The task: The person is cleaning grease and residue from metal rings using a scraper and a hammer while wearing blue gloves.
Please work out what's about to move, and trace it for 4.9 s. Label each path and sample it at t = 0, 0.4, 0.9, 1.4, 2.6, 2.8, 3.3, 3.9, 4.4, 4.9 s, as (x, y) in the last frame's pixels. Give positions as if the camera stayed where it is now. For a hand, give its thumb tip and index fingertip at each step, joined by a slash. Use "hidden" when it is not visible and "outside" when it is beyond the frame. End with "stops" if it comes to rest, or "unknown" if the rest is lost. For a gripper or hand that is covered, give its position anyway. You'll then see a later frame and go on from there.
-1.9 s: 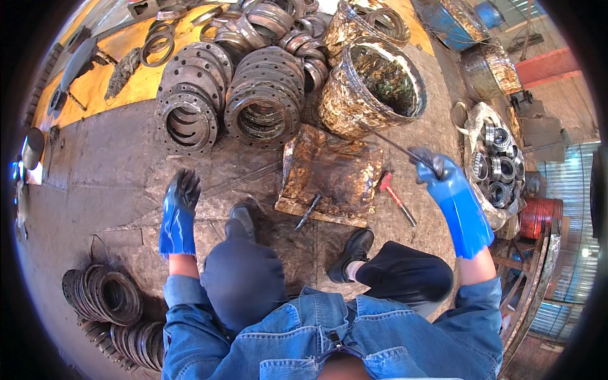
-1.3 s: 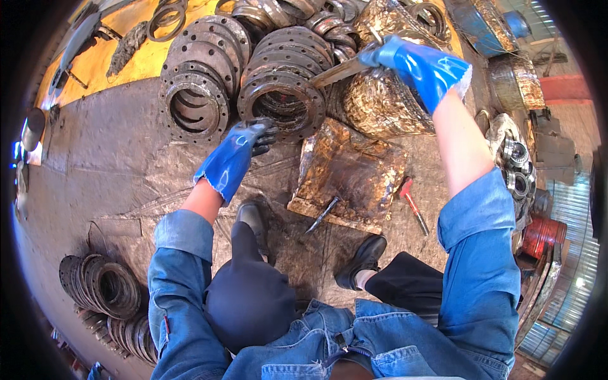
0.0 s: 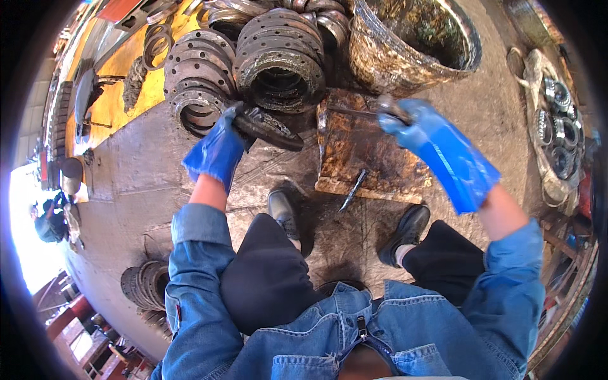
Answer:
flat metal scraper with T-handle: (366, 113) (416, 159) (415, 148) (417, 162) (392, 175) (402, 173) stops
dark metal flange ring with bolt holes: (268, 129) (259, 143) (354, 133) (405, 111) (400, 104) stops
red hammer with black grip: (454, 164) (454, 164) (454, 164) (454, 164) (454, 164) (454, 164) (446, 165) (452, 168) (455, 166) (453, 123)
steel chisel: (353, 190) (353, 190) (353, 190) (353, 190) (341, 191) (353, 176) (366, 97) (371, 103) (382, 104) (397, 112)
left hand: (240, 105)/(247, 102) (245, 128)/(248, 125) (341, 109)/(339, 109) (391, 78)/(395, 83) (349, 180)/(347, 179) (355, 158)/(356, 154) (369, 104)/(368, 93) (380, 109)/(373, 96) (391, 108)/(387, 94) (408, 120)/(404, 108)
right hand: (386, 123)/(392, 127) (431, 171)/(433, 174) (432, 161)/(437, 165) (445, 167)/(445, 172) (434, 177)/(428, 182) (453, 170)/(454, 172) (453, 171)/(451, 166) (455, 171)/(455, 167) (455, 169)/(455, 170) (459, 154)/(453, 135)

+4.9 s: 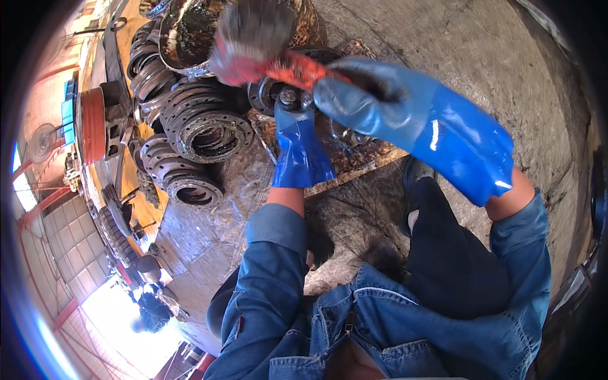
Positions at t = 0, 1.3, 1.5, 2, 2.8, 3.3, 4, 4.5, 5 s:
red hammer with black grip: (313, 74) (355, 117) (339, 123) (330, 87) (337, 115) (351, 123) (445, 102) (439, 88) (439, 88)
steel chisel: (289, 98) (291, 104) (292, 105) (295, 105) hidden hidden (284, 142) (332, 197) (343, 188)
left hand: (311, 92)/(302, 83) (299, 95)/(304, 87) (307, 103)/(311, 97) (315, 95)/(305, 86) (298, 99)/(304, 95) (317, 109)/(321, 107) (293, 131)/(299, 127) (324, 172)/(323, 173) (304, 88)/(300, 79)
right hand: (333, 109)/(330, 83) (356, 131)/(375, 121) (345, 142)/(341, 115) (327, 110)/(333, 90) (333, 130)/(353, 118) (340, 137)/(348, 118) (430, 103)/(441, 96) (424, 121)/(430, 115) (423, 121)/(427, 117)

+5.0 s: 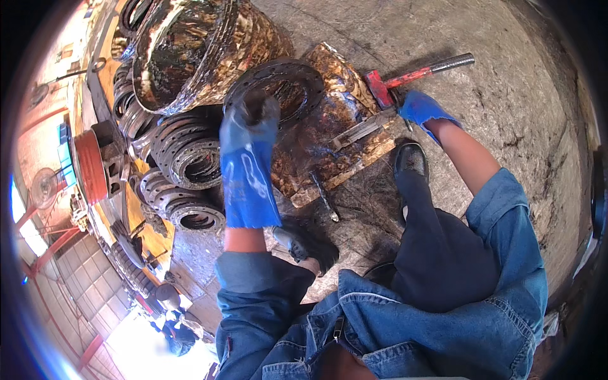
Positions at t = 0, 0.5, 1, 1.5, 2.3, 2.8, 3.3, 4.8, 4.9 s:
flat metal scraper with T-handle: (364, 128) (364, 128) (364, 128) (364, 128) (364, 124) (381, 108) (352, 109) (293, 133) (300, 134)
dark metal flange ring with bolt holes: (275, 95) (276, 101) (277, 108) (277, 126) (268, 134) (270, 146) (273, 169) (260, 172) (261, 172)
red hammer with black grip: (414, 75) (414, 75) (415, 77) (402, 60) (402, 66) stops
left hand: (272, 106)/(268, 97) (276, 73)/(257, 68) (265, 97)/(257, 90) (260, 135)/(255, 129) (242, 144)/(237, 137) (247, 157)/(243, 147) (235, 172)/(241, 162) (213, 167)/(232, 161) (212, 167)/(233, 161)
right hand: (404, 111)/(408, 106) (405, 122)/(408, 118) (413, 81)/(407, 85) (399, 88)/(403, 89) (402, 108)/(404, 98) (409, 93)/(411, 88) (368, 115)/(366, 109) (325, 131)/(295, 123) (328, 132)/(300, 125)

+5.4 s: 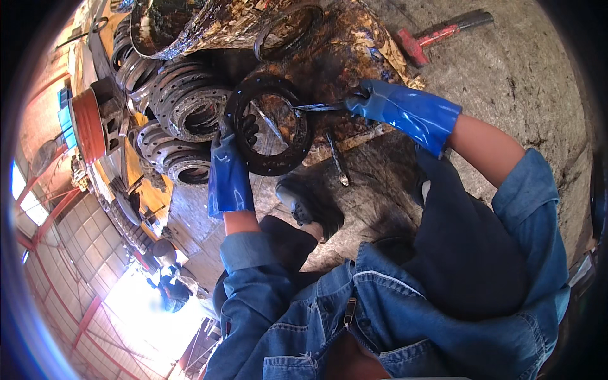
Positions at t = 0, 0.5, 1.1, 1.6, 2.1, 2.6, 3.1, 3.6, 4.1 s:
flat metal scraper with T-handle: (328, 107) (331, 142) (320, 147) (304, 40) (288, 8) (299, 89) (294, 144) (327, 121) (335, 132)
left hand: (221, 115)/(240, 112) (222, 117)/(240, 113) (228, 118)/(243, 110) (227, 130)/(244, 121) (224, 136)/(241, 126) (220, 120)/(237, 113) stops
right hand: (348, 104)/(357, 101) (348, 131)/(355, 136) (341, 128)/(337, 141) (381, 26)/(359, 32) (371, 65)/(357, 35) (318, 87)/(331, 79) (309, 150)/(309, 144) (347, 120)/(342, 118) (345, 121)/(340, 131)

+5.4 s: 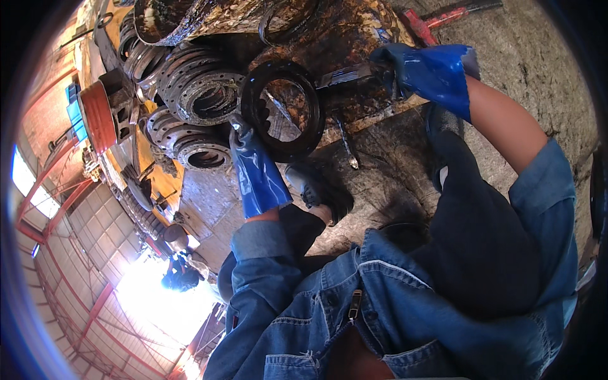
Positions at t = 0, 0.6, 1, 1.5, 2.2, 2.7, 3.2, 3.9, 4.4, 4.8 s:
flat metal scraper with T-handle: (348, 74) (331, 51) (299, 69) (298, 71) (297, 73) (297, 54) (301, 63) outside (253, 154) (232, 151)
dark metal flange ring with bolt holes: (282, 111) (285, 108) (284, 103) (284, 105) (284, 103) (285, 109) (286, 111) (296, 108) (295, 132) (221, 163)
left hand: (234, 118)/(252, 113) (239, 111)/(257, 106) (237, 105)/(256, 102) (240, 101)/(258, 98) (244, 108)/(262, 105) (246, 102)/(265, 101) (253, 100)/(272, 99) (284, 103)/(288, 103) (285, 125)/(290, 118) (212, 164)/(207, 158)
right hand: (373, 65)/(373, 67) (342, 38)/(352, 44) (323, 61)/(332, 70) unknown

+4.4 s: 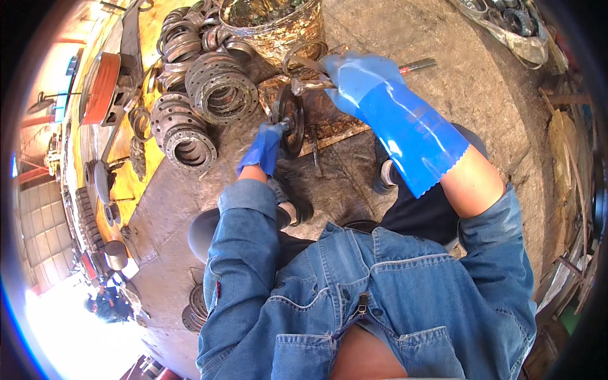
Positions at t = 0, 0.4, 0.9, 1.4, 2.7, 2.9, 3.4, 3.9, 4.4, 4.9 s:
flat metal scraper with T-handle: (308, 69) (292, 71) (315, 71) (299, 86) (336, 84) (321, 63) (353, 62) (384, 77) (379, 82) (322, 44)
dark metal flange ring with bolt holes: (290, 121) (235, 120) (211, 240) (237, 253) hidden hidden hidden hidden hidden hidden
thin greasy metal ring: (305, 58) (305, 58) (305, 58) (305, 58) (305, 58) (305, 58) (305, 58) (298, 62) (289, 84) (235, 83)
left hand: (288, 110)/(287, 114) (234, 113)/(223, 118) (204, 237)/(208, 238) (217, 248)/(225, 247) (167, 158)/(174, 154) (168, 140)/(174, 139) (281, 74)/(277, 71) (332, 52)/(331, 53) (310, 76)/(306, 70) (210, 84)/(208, 77)
right hand: (332, 85)/(334, 70) (323, 78)/(320, 62) (330, 71)/(336, 65) (317, 81)/(328, 81) (338, 85)/(332, 77) (348, 74)/(344, 62) (371, 74)/(368, 60) (415, 100)/(404, 80) (415, 103)/(397, 82) (346, 40)/(354, 57)

